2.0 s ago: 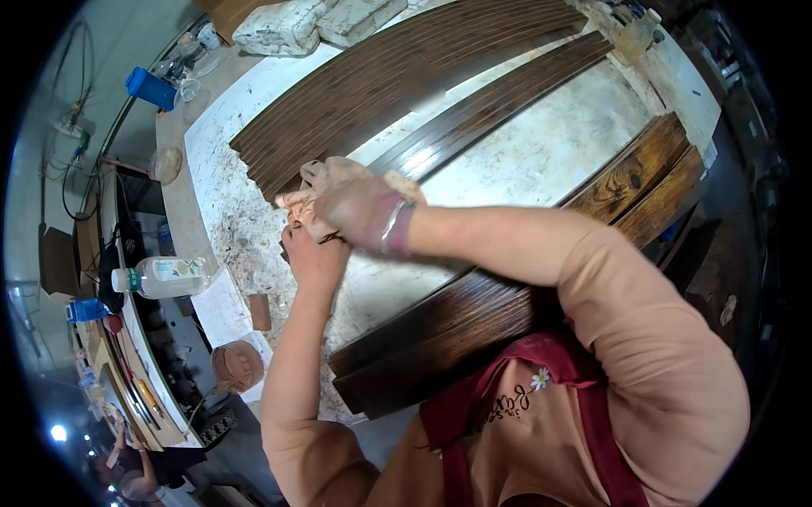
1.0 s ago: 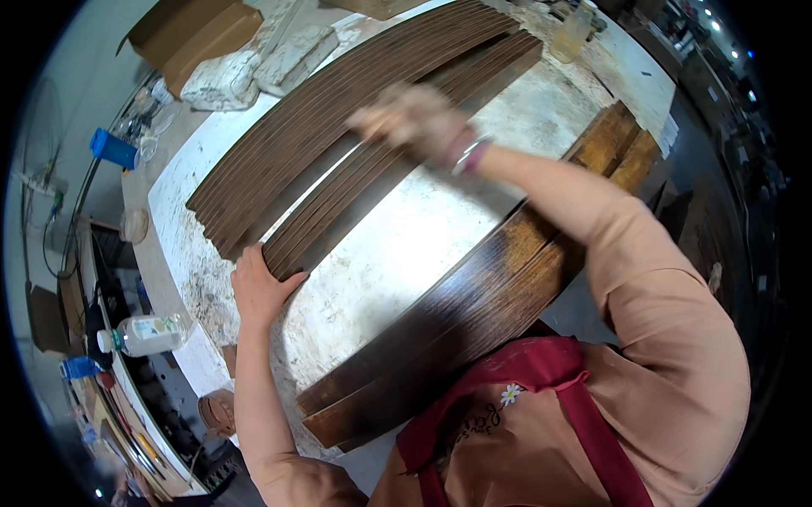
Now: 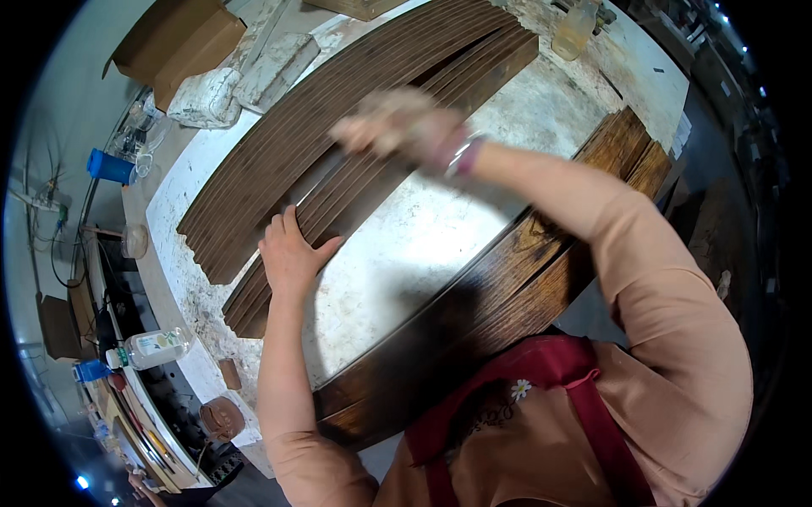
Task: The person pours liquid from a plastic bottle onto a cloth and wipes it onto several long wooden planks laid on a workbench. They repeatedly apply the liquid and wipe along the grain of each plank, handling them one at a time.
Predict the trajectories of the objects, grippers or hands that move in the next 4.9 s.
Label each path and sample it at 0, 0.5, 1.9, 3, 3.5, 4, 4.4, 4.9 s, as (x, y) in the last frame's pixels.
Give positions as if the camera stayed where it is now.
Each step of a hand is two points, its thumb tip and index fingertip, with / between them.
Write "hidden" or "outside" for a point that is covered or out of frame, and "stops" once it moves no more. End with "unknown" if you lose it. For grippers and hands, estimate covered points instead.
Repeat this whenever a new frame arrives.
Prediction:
peach wiping cloth: (372, 124) (425, 101) (521, 45) (455, 90) (500, 59) (546, 44) (553, 32) (524, 36)
narrow bundle of dark wooden strips: (364, 177) (389, 173) (407, 156) (418, 144) (421, 146) (432, 143) (432, 137) (446, 130)
left hand: (335, 240)/(292, 206) (333, 260)/(291, 228) (333, 262)/(293, 222) (402, 186)/(362, 150) (404, 190)/(363, 159) (407, 198)/(366, 170) (409, 199)/(365, 160) (451, 154)/(414, 120)
right hand: (374, 131)/(364, 132) (418, 125)/(413, 126) (494, 66)/(483, 63) (471, 88)/(463, 77) (514, 69)/(508, 66) (534, 59)/(534, 61) (552, 55)/(543, 49) (536, 57)/(532, 53)

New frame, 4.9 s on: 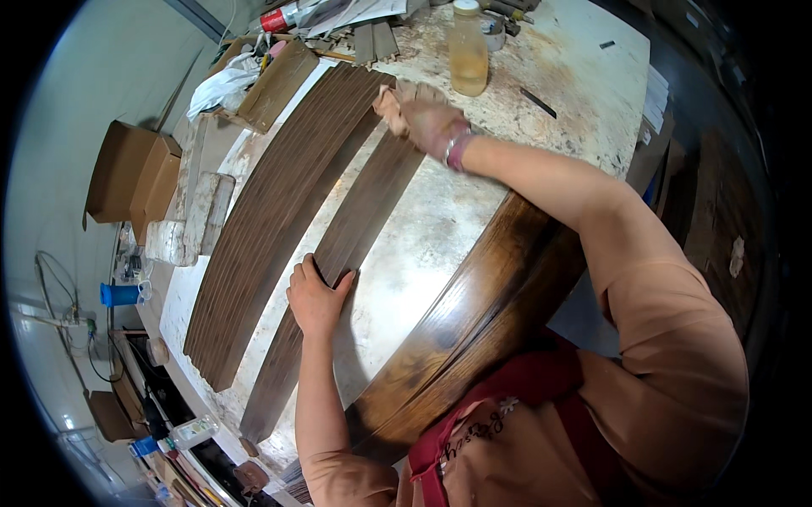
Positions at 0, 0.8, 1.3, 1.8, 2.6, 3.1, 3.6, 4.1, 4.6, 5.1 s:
peach wiping cloth: (395, 108) (389, 121) (414, 80) (404, 88) (437, 78) (387, 92) (425, 80) (440, 83) (437, 96) (456, 84)
right hand: (414, 129)/(411, 123) (411, 123)/(395, 115) (418, 105)/(416, 99) (410, 111)/(402, 102) (435, 92)/(422, 85) (392, 109)/(379, 103) (417, 105)/(408, 101) (421, 101)/(414, 101) (447, 112)/(444, 103) (455, 102)/(452, 95)

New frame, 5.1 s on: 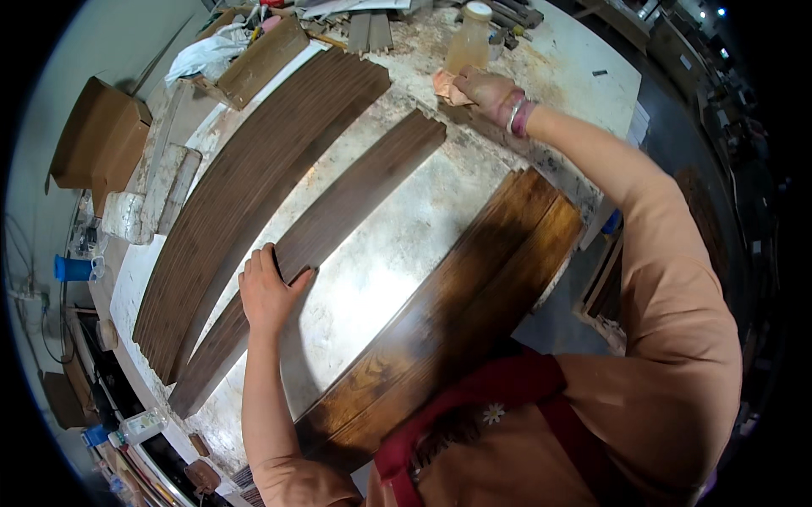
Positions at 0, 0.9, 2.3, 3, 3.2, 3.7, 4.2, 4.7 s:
peach wiping cloth: (449, 87) (452, 102) (447, 96) (466, 103) (418, 129) (479, 89) (411, 167) (284, 345)
narrow bundle of dark wooden strips: (306, 245) (281, 246) stops
single thin dark wooden strip: hidden (335, 260) (359, 259) (315, 329) (311, 338) (314, 325) (317, 318) (283, 360)
left hand: (304, 274)/(268, 247) (316, 291)/(312, 272) (350, 284)/(337, 273) (365, 277)/(353, 270) (365, 272)/(355, 268) (363, 272)/(353, 264) (326, 325)/(303, 298) (267, 395)/(257, 390)
right hand: (445, 105)/(443, 98) (448, 104)/(451, 99) (464, 113)/(461, 110) (452, 100)/(446, 98) (435, 102)/(420, 106) (495, 101)/(483, 73) (442, 187)/(416, 150) (296, 355)/(292, 349)

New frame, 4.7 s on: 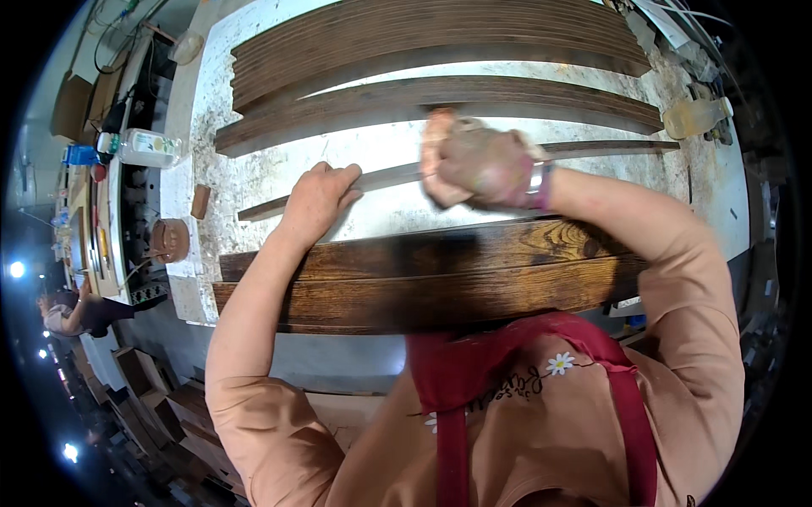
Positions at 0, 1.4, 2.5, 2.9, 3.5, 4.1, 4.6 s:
peach wiping cloth: (444, 157) (444, 137) (700, 175) (590, 120) (566, 115) (597, 123) (593, 117)
single thin dark wooden strip: (412, 172) (408, 172) (502, 153) (511, 150) (512, 149) (527, 150) (518, 149)
left hand: (357, 194)/(350, 182) (377, 187)/(371, 173) (486, 165)/(482, 146) (490, 160)/(485, 145) (507, 157)/(501, 141) (509, 162)/(506, 148) (510, 166)/(504, 150)
right hand: (450, 174)/(446, 167) (440, 153)/(439, 152) (713, 165)/(719, 150) (586, 139)/(580, 143) (560, 139)/(559, 132) (582, 131)/(591, 134) (586, 135)/(588, 132)

